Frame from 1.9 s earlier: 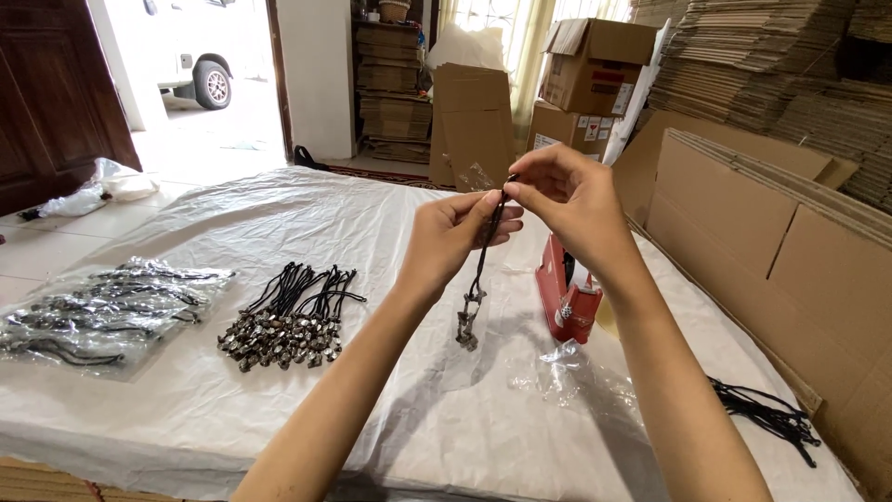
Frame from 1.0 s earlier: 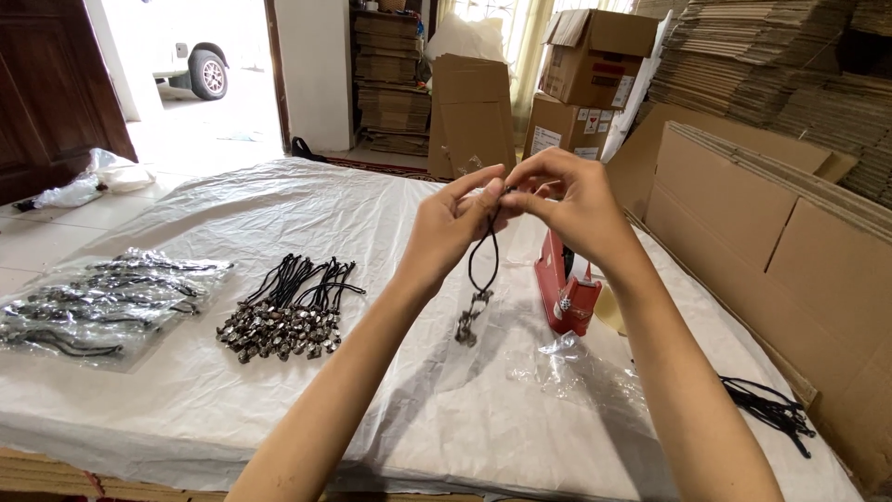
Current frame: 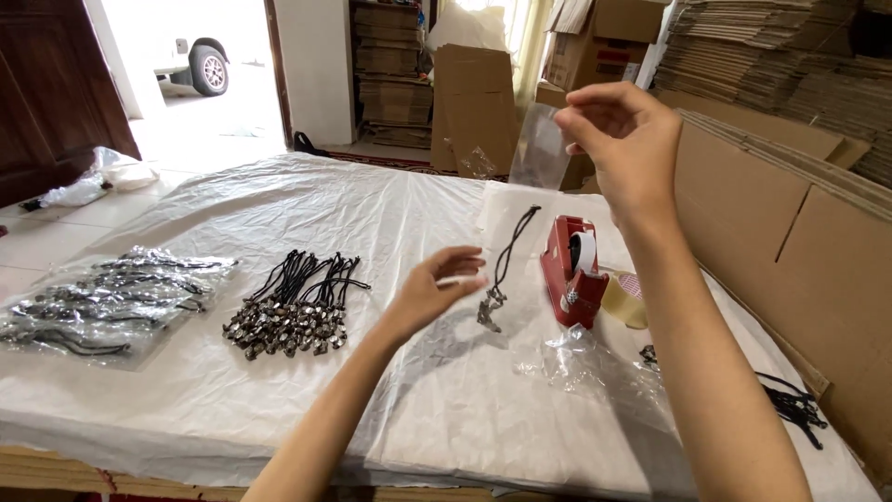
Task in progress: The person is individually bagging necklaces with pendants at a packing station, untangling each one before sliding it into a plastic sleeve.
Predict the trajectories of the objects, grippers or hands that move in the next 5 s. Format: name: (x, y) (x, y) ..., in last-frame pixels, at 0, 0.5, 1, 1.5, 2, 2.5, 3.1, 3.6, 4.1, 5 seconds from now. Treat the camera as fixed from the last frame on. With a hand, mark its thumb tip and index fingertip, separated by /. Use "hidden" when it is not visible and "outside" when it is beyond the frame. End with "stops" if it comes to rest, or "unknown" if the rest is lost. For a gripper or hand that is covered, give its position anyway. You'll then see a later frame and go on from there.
black cord necklace with metal pendant: (503, 271) (488, 249) (442, 273) (480, 293) (456, 329) (452, 320) (447, 316) stops
clear plastic sleeve: (513, 244) (530, 217) (448, 297) (480, 314) (467, 360) (457, 349) (448, 341) (448, 322) stops
left hand: (485, 284)/(482, 255) (434, 288)/(433, 266) (437, 211)/(419, 193) (487, 211)/(484, 189) (450, 294)/(432, 249) (455, 310)/(451, 290) (421, 335)/(449, 338) (443, 366)/(445, 367) (439, 360)/(433, 363) (438, 364)/(440, 357)
right hand: (556, 113)/(568, 100) (654, 156)/(659, 134) (529, 371)/(534, 351) (468, 321)/(458, 301) (457, 350)/(472, 320) (480, 368)/(451, 351) (461, 386)/(456, 386) (479, 348)/(452, 348) (456, 359)/(457, 325) (456, 358)/(451, 352)

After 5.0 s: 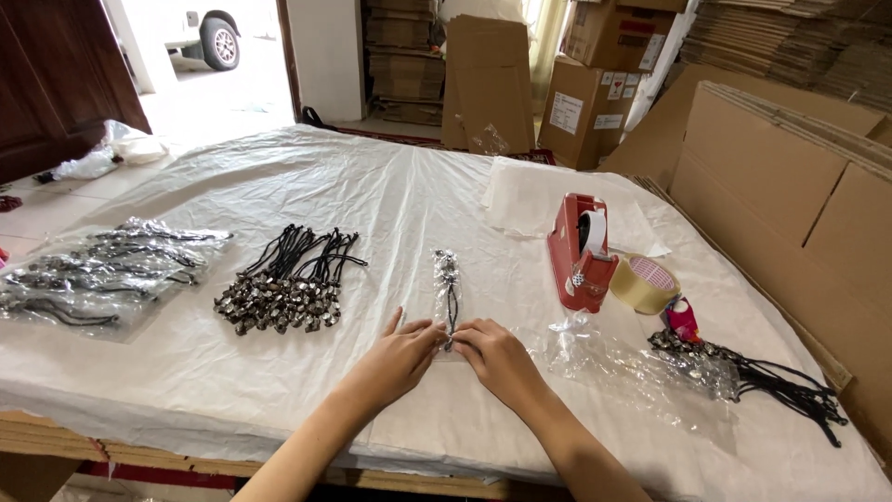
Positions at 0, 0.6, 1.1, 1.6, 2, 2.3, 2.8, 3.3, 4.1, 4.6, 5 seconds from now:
left hand: (438, 352)/(440, 345) (440, 308)/(434, 305) (436, 303)/(432, 290) (440, 307)/(447, 300) (435, 319)/(444, 303) (438, 318)/(444, 302) (447, 330)/(453, 325) (452, 331)/(457, 325) stops
right hand: (456, 346)/(452, 340) (458, 350)/(447, 337) (458, 349)/(438, 335) (457, 350)/(442, 340) (456, 346)/(444, 337) (453, 347)/(447, 336) (466, 342)/(454, 338) (570, 252)/(578, 254) (599, 249)/(608, 258) (604, 243)/(609, 250) (603, 241)/(608, 249)

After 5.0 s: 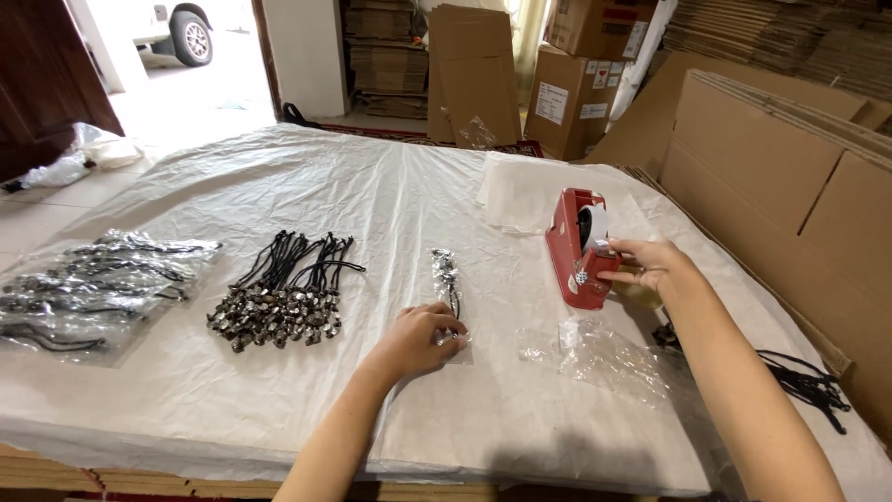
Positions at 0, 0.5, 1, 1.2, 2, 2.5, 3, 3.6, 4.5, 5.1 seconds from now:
left hand: (462, 346)/(463, 336) (461, 343)/(463, 332) (461, 344)/(462, 335) (460, 345)/(462, 335) (460, 346)/(462, 336) (461, 346)/(462, 338) (459, 348)/(459, 340) (459, 345)/(459, 338) (452, 316)/(452, 309) (451, 314)/(452, 306)
right hand: (608, 239)/(612, 246) (611, 244)/(614, 247) (643, 252)/(614, 272) (641, 246)/(600, 269) (608, 253)/(591, 264) (609, 253)/(591, 264) (606, 254)/(590, 264) (618, 261)/(599, 270) (476, 286)/(444, 311) (463, 296)/(463, 277)

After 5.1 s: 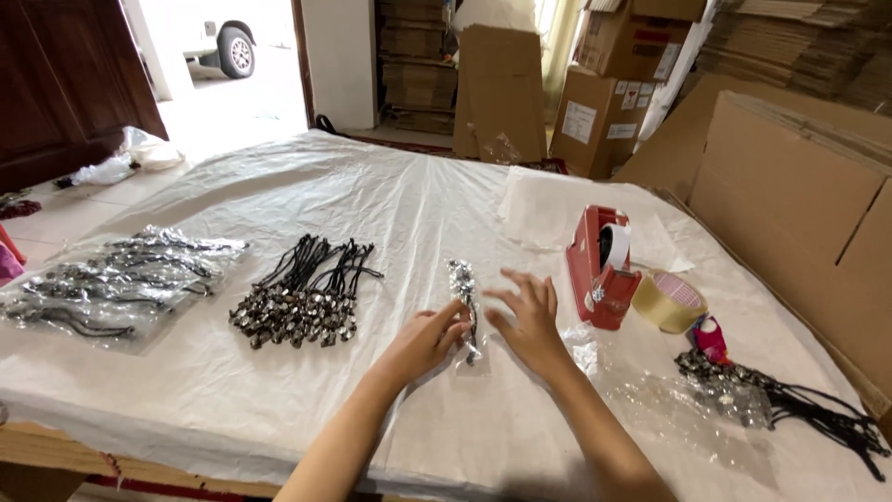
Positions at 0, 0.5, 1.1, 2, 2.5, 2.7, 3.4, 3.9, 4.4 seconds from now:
left hand: (467, 326)/(469, 319) (464, 325)/(465, 312) (473, 357)/(472, 352) (468, 363)/(471, 338) (470, 362)/(470, 354) (475, 365)/(469, 358) (471, 364)/(466, 358) (473, 365)/(467, 358) (469, 366)/(470, 351)
right hand: (481, 310)/(482, 290) (481, 317)/(484, 319) (482, 346)/(484, 294) (477, 341)/(472, 306) (484, 354)/(475, 301) (483, 352)/(474, 298) (474, 329)/(478, 331) (472, 334)/(479, 335) (469, 336)/(476, 336)

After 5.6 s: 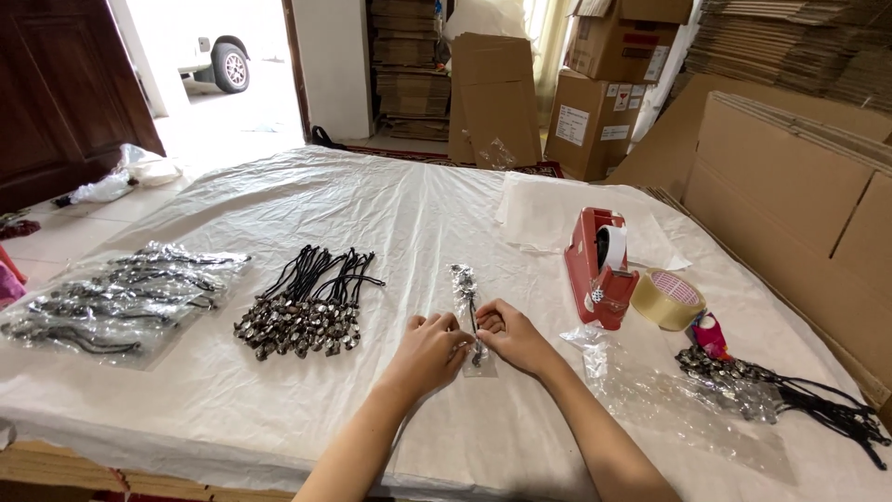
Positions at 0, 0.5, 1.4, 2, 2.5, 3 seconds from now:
black cord necklace with metal pendant: (468, 311) (467, 311) (466, 307) (467, 299) (503, 294) (483, 268)
clear plastic sleeve: (470, 319) (468, 319) (467, 317) (469, 303) (507, 292) (487, 267)
left hand: (468, 352)/(468, 346) (466, 349)/(467, 344) (464, 347)/(463, 342) (436, 334)/(453, 306) (476, 347)/(467, 322) (420, 279)/(409, 261)
right hand: (476, 337)/(477, 316) (477, 328)/(475, 316) (483, 342)/(475, 347) (473, 335)/(479, 324) (574, 259)/(551, 260) (561, 264)/(550, 267)

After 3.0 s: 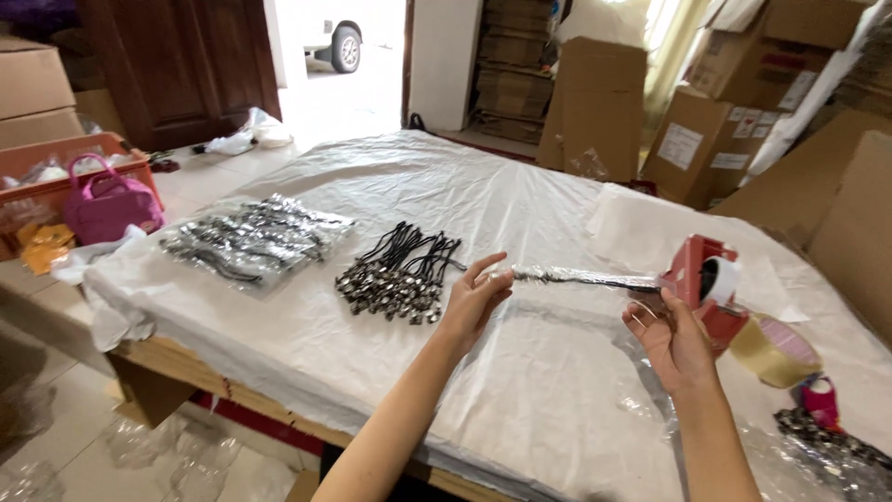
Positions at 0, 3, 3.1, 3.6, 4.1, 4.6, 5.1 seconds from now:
black cord necklace with metal pendant: hidden hidden hidden (400, 291) (457, 228) (593, 311) (559, 355)
left hand: (512, 276)/(502, 256) (342, 240)/(347, 212) (379, 267)/(389, 238) (418, 282)/(435, 269) (467, 228)/(467, 215) (612, 298)/(611, 284) (540, 367)/(578, 373)

